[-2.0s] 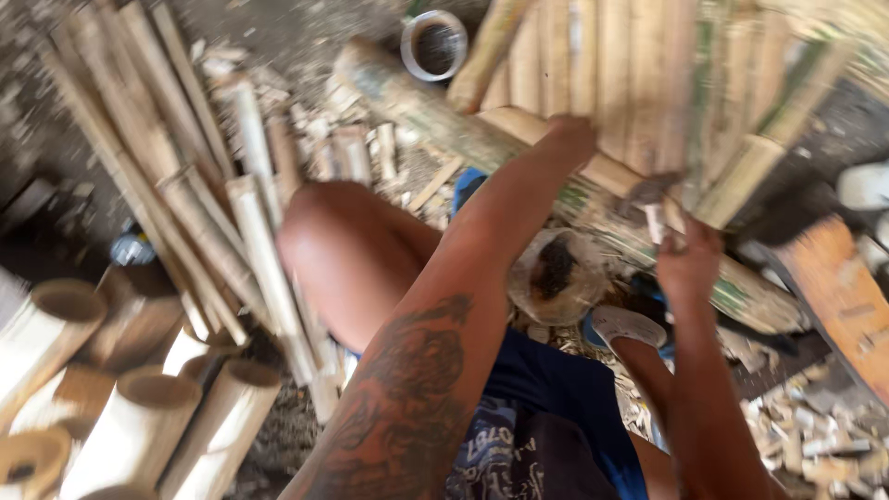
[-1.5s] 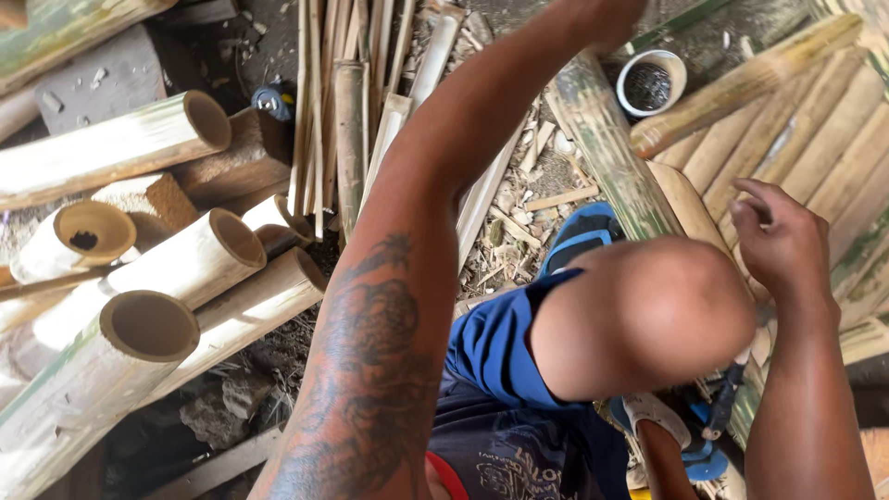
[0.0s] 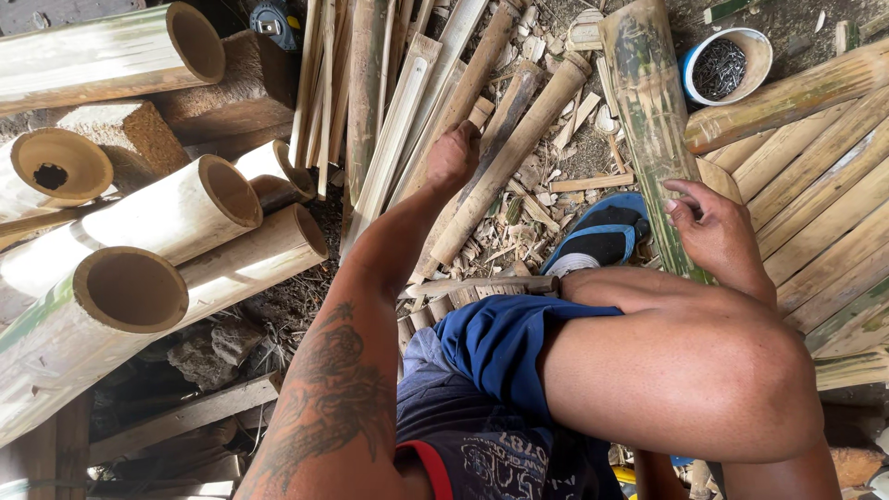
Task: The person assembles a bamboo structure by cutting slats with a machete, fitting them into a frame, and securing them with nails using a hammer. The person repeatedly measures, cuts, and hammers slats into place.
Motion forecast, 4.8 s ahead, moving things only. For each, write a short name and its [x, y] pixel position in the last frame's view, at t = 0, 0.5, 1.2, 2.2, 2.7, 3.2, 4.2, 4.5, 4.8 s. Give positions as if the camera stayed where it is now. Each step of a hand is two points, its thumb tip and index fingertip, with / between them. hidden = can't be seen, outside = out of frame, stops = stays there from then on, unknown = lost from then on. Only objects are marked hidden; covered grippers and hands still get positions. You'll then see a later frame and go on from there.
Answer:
split bamboo slat: [508, 158] [482, 155] [835, 106] outside outside outside outside outside outside
blue-handled machete: hidden hidden [848, 450] hidden hidden hidden [764, 469] outside [869, 475]
left hand: [479, 133]/[477, 133] [475, 188]/[456, 156] [789, 117]/[859, 92] outside outside outside outside outside outside
right hand: [667, 203]/[667, 179] [664, 223]/[660, 203] [811, 240]/[815, 221] outside outside outside [741, 451]/[736, 449] [810, 492]/[805, 493] [816, 482]/[796, 458]

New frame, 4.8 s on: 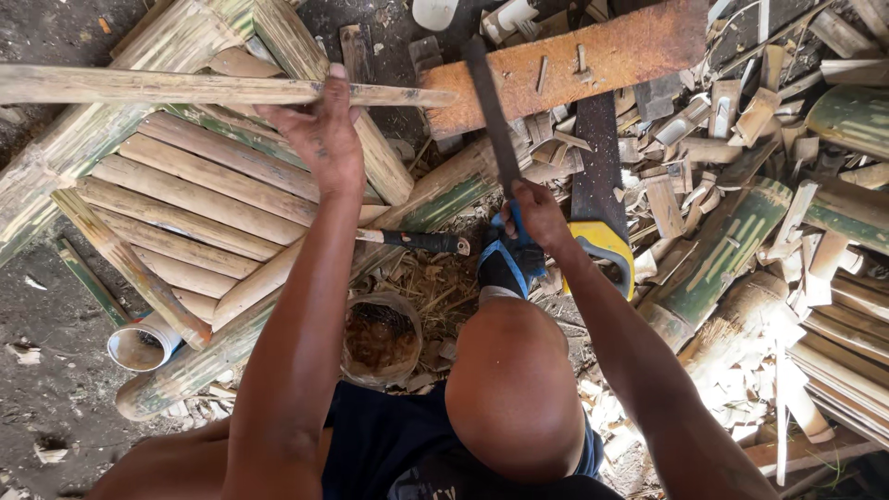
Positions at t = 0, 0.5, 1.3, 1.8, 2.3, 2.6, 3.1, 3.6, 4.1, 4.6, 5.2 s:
split bamboo slat: [229, 89] [398, 26] [413, 39] [407, 42] [390, 44] [404, 44] [400, 52] [433, 53] [436, 53] [398, 49] [398, 51]
blue-handled machete: [497, 132] [550, 89] [576, 65] [539, 60] [525, 65] [497, 81] [518, 83] [546, 73] [504, 85] [500, 89] [542, 66]
left hand: [339, 70]/[253, 93] [434, 47]/[372, 7] [454, 58]/[392, 8] [454, 72]/[387, 28] [450, 72]/[382, 33] [454, 64]/[380, 22] [442, 67]/[380, 36] [469, 71]/[411, 23] [463, 68]/[409, 22] [448, 72]/[384, 29] [433, 79]/[373, 47]
right hand: [520, 181]/[509, 186] [547, 169]/[555, 157] [551, 131]/[570, 111] [539, 129]/[551, 114] [537, 130]/[551, 113] [515, 132]/[529, 121] [531, 132]/[544, 120] [531, 130]/[549, 110] [523, 136]/[536, 118] [517, 135]/[531, 124] [532, 128]/[549, 119]

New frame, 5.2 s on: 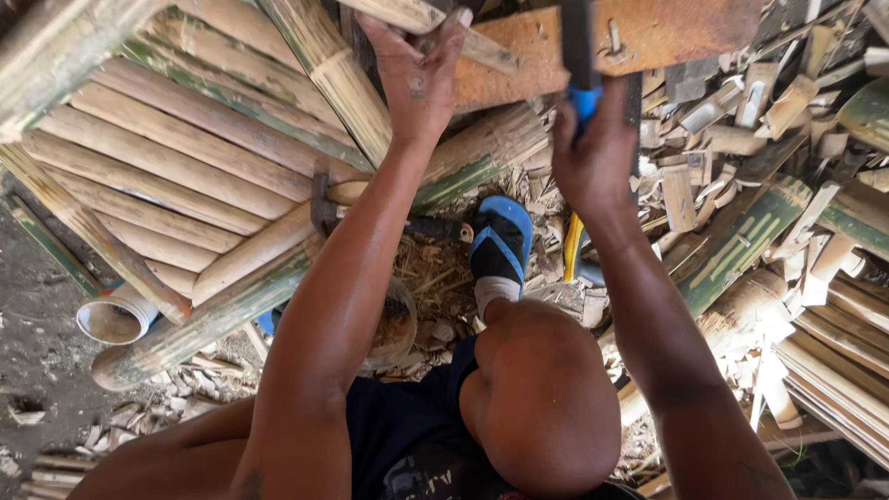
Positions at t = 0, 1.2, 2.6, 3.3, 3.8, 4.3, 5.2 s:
split bamboo slat: [410, 14] [439, 28] [313, 31] [400, 27] [271, 127] [344, 153] [307, 134]
blue-handled machete: [578, 42] [527, 47] [496, 61] [543, 48] [481, 63] [478, 47] [500, 51]
left hand: [448, 49]/[381, 8] [389, 44]/[350, 2] [382, 40]/[344, 14] [433, 28]/outside [387, 74]/[332, 79] [361, 103]/[348, 127] [365, 105]/[338, 103]
right hand: [560, 113]/[579, 103] [521, 96]/[536, 88] [505, 114]/[526, 98] [535, 104]/[545, 95] [484, 132]/[485, 133] [478, 136]/[486, 134] [497, 137]/[495, 150]

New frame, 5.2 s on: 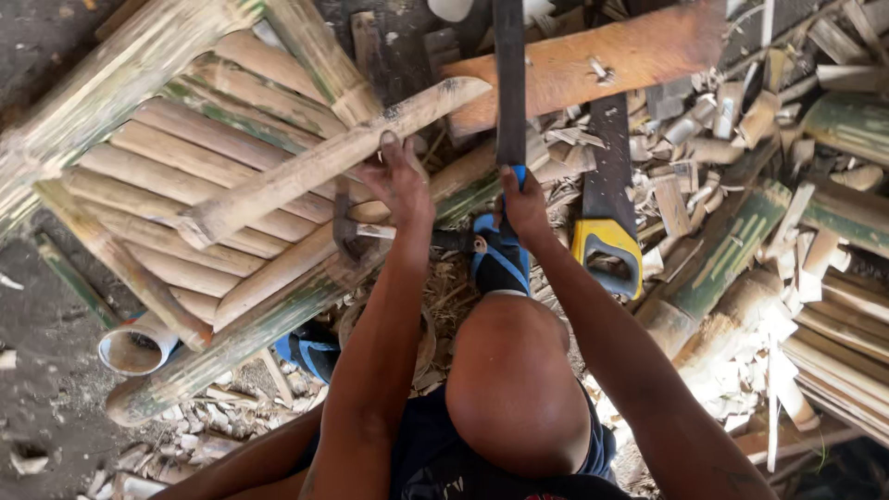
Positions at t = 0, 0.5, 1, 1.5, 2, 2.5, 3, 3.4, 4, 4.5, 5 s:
split bamboo slat: [333, 158] [234, 131] [186, 127] [191, 124] [193, 121] [203, 137] [489, 265] [519, 287] [520, 284] [501, 282] [492, 285]
blue-handled machete: [510, 90] [335, 62] [260, 49] [277, 40] [331, 28] [337, 42] [574, 90] [539, 93] [548, 85] [555, 115] [575, 126]
left hand: [388, 134]/[363, 131] [255, 151]/[214, 103] [212, 141]/[180, 100] [203, 147]/[178, 106] [218, 131]/[192, 95] [249, 133]/[211, 99] [522, 187]/[523, 202] [543, 178]/[548, 212] [552, 181]/[527, 192] [546, 199]/[521, 200] [539, 210]/[521, 209]
right hand: [506, 165]/[504, 177] [369, 136]/[386, 136] [311, 128]/[328, 127] [311, 123]/[328, 118] [335, 94]/[347, 89] [355, 101]/[363, 96] [558, 195]/[576, 181] [549, 179]/[569, 154] [559, 179]/[578, 161] [576, 184]/[607, 156] [587, 191]/[594, 180]

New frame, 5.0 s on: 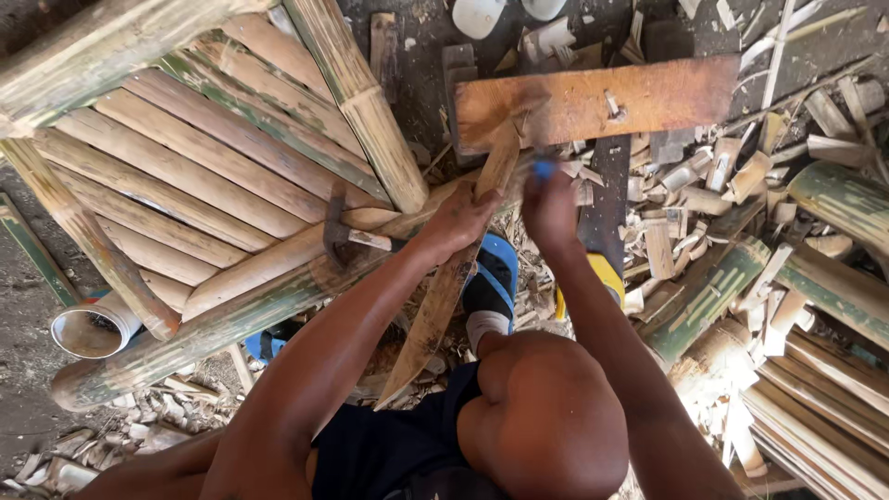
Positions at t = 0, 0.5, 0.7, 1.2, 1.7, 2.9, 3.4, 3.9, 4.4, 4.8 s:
split bamboo slat: [451, 264] [437, 267] [437, 268] [433, 266] [428, 257] [344, 194] [338, 151] [323, 152] [299, 178] [174, 136]
blue-handled machete: [536, 118] [693, 84] [504, 83] [501, 85] [498, 90] [493, 144] [497, 99] [498, 100] [493, 92] [363, 79]
left hand: [499, 193]/[484, 194] [477, 198]/[465, 191] [478, 196]/[467, 190] [477, 200]/[460, 190] [468, 204]/[457, 198] [449, 177]/[448, 157] [446, 170]/[439, 144] [422, 156]/[428, 147] [370, 194]/[383, 129] [248, 135]/[238, 86]
right hand: [544, 180]/[551, 170] [559, 180]/[574, 169] [510, 172]/[523, 162] [509, 175]/[524, 167] [508, 177]/[523, 165] [505, 183]/[521, 164] [513, 183]/[529, 170] [515, 180]/[530, 168] [504, 175]/[521, 157] [393, 154]/[402, 149]

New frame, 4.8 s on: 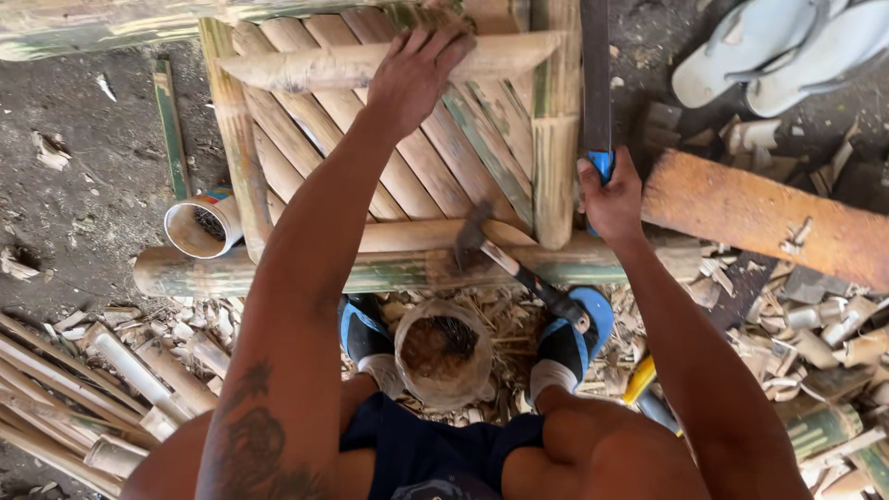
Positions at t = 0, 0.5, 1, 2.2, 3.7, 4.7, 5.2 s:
split bamboo slat: [389, 64] [393, 21] [399, 28] [579, 306] [602, 344] [607, 337] [599, 333]
blue-handled machete: [596, 83] [615, 65] [602, 61] [772, 214] [779, 228] [811, 250] [748, 207]
left hand: [451, 89]/[471, 40] [427, 41]/outside [428, 46]/outside [660, 244]/[639, 246] [675, 274]/[657, 277] [678, 276]/[662, 279] [675, 281]/[653, 275]
right hand: [584, 167]/[594, 167] [581, 167]/[595, 162] [573, 177]/[589, 168] [692, 285]/[712, 283] [724, 297]/[746, 300] [728, 291]/[757, 290] [718, 280]/[745, 279]

